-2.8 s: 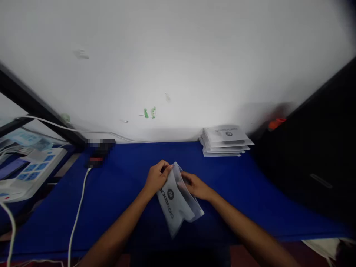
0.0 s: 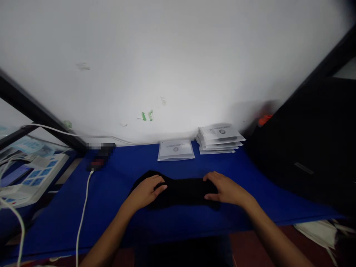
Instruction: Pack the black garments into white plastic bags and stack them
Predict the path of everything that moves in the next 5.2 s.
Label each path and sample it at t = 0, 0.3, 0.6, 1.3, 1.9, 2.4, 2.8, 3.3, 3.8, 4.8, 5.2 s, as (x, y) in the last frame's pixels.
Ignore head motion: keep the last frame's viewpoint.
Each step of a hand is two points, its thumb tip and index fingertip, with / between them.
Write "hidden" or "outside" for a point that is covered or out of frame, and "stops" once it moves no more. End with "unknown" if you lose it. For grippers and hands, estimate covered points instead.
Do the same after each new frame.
frosted white Rockbros zip bag: (221, 133) (221, 133) (221, 133) (221, 133) (199, 213) (195, 221) (164, 193) (181, 207) (182, 164) (178, 149) (178, 149)
black fabric garment: (179, 191) (180, 192) (178, 186) (179, 199) (179, 199) (179, 199) (179, 199) (179, 199) hidden hidden hidden
black fabric garment: hidden hidden hidden hidden hidden hidden hidden hidden (199, 185) (184, 191) (178, 196)
left hand: (166, 185)/(164, 190) (164, 166)/(164, 168) (163, 176)/(162, 175) (161, 205)/(159, 207) (170, 175)/(173, 173) (183, 184)/(181, 191) (151, 162)/(152, 168) (170, 170)/(170, 171) (156, 167)/(157, 163) (167, 191)/(167, 170) (146, 187)/(149, 184)
right hand: (207, 195)/(204, 184) (207, 178)/(203, 177) (200, 177)/(196, 171) (218, 143)/(217, 150) (202, 201)/(205, 206) (181, 180)/(185, 187) (188, 199)/(189, 202) (178, 199)/(175, 194) (202, 169)/(199, 162) (200, 179)/(199, 179) (204, 180)/(203, 181)

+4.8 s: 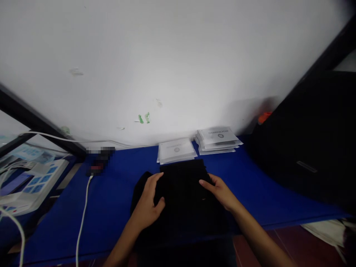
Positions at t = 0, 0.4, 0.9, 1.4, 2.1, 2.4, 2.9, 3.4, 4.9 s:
frosted white Rockbros zip bag: (220, 136) (220, 136) (220, 136) (220, 136) (220, 136) (220, 137) (197, 217) (195, 228) (180, 175)
black fabric garment: (184, 193) (177, 198) (182, 202) (181, 192) (182, 198) (182, 198) (182, 198) (182, 198) hidden
left hand: (166, 194)/(166, 172) (145, 190)/(148, 187) (162, 199)/(167, 191) (161, 165)/(160, 161) (155, 222)/(157, 217) (159, 202)/(158, 199) (178, 175)/(181, 179) (185, 184)/(184, 192) (158, 168)/(149, 156)
right hand: (199, 181)/(198, 180) (203, 181)/(203, 182) (219, 199)/(204, 183) (205, 157)/(203, 157) (212, 165)/(212, 170) (219, 139)/(221, 145) (206, 205)/(208, 211) (183, 181)/(191, 188) (186, 170)/(184, 164)

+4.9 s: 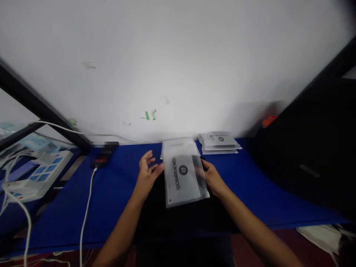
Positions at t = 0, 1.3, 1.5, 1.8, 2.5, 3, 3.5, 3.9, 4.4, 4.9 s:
frosted white Rockbros zip bag: (184, 172) (183, 146) stops
frosted white Rockbros zip bag: (220, 139) (220, 139) (220, 139) (220, 139) (220, 139) (220, 139) (220, 139) (221, 139) (213, 190) (201, 223)
black fabric garment: (201, 177) (191, 187) (186, 185) (181, 193) (188, 198) (187, 194) (185, 196) stops
left hand: (164, 164)/(154, 153) (172, 191)/(175, 171) (175, 187)/(167, 170) (145, 184)/(147, 185) (168, 179)/(168, 181) (169, 181)/(166, 177) (163, 226)/(163, 216) (167, 205)/(166, 182) (166, 180)/(169, 171) (185, 184)/(182, 192)
right hand: (191, 168)/(188, 162) (202, 176)/(204, 179) (199, 179)/(198, 176) (209, 175)/(208, 173) (211, 182)/(209, 181) (202, 170)/(199, 165) (210, 185)/(212, 188) (220, 142)/(221, 146) (218, 176)/(215, 179) (191, 185)/(197, 192)

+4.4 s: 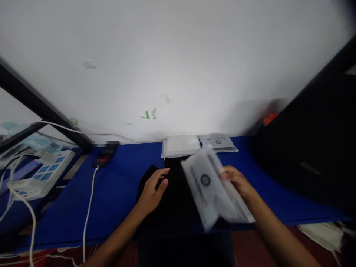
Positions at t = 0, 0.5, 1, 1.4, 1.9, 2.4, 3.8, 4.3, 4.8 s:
frosted white Rockbros zip bag: (214, 188) (202, 221) (172, 194) (185, 204) (192, 173) (182, 144) (185, 144) stops
black fabric garment: hidden hidden hidden hidden (206, 203) (191, 192) (184, 193) (187, 193) (187, 191)
left hand: (167, 178)/(170, 169) (186, 182)/(183, 190) (154, 163)/(154, 172) (172, 173)/(170, 183) (175, 189)/(177, 189) (175, 143)/(171, 145) (141, 186)/(134, 170) (168, 181)/(169, 183) (171, 183)/(172, 185)
right hand: (218, 174)/(216, 178) (192, 183)/(198, 190) (201, 199)/(210, 206) (186, 202)/(181, 189) (203, 168)/(200, 161) (204, 178)/(200, 172) (213, 179)/(214, 170) (217, 181)/(215, 181) (202, 175)/(199, 169)

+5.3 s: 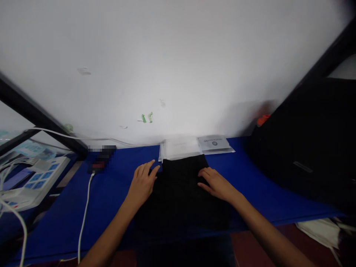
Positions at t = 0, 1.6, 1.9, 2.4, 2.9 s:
frosted white Rockbros zip bag: (215, 144) hidden (201, 223) (170, 196) (184, 214)
left hand: (154, 174)/(158, 166) (174, 182)/(175, 170) (184, 181)/(184, 190) (156, 167)/(158, 173) (172, 176)/(173, 184)

